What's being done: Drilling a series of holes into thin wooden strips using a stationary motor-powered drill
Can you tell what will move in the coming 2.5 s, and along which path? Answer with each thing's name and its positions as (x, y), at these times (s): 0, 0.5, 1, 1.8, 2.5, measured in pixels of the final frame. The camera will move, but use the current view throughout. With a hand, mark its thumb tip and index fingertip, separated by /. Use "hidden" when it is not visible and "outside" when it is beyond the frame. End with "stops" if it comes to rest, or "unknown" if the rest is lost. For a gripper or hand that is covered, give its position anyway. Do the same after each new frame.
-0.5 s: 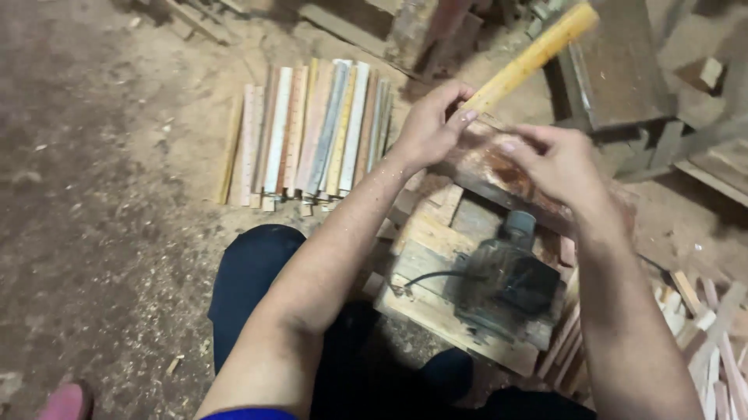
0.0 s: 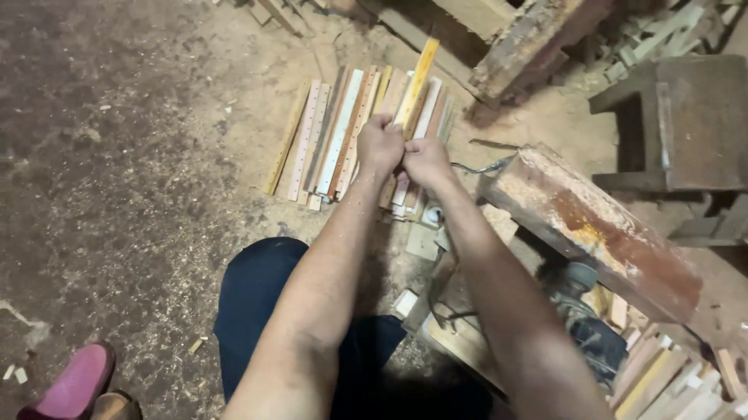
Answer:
yellow wooden strip: (413, 99) (383, 116) (399, 131) hidden hidden
left hand: (396, 125)/(391, 117) (379, 138)/(377, 135) (553, 158)/(558, 151) (695, 399)/(689, 382) (709, 396)/(697, 379)
right hand: (398, 156)/(395, 155) (381, 158)/(379, 150) (537, 182)/(531, 172) (656, 382)/(649, 388) (662, 364)/(660, 356)

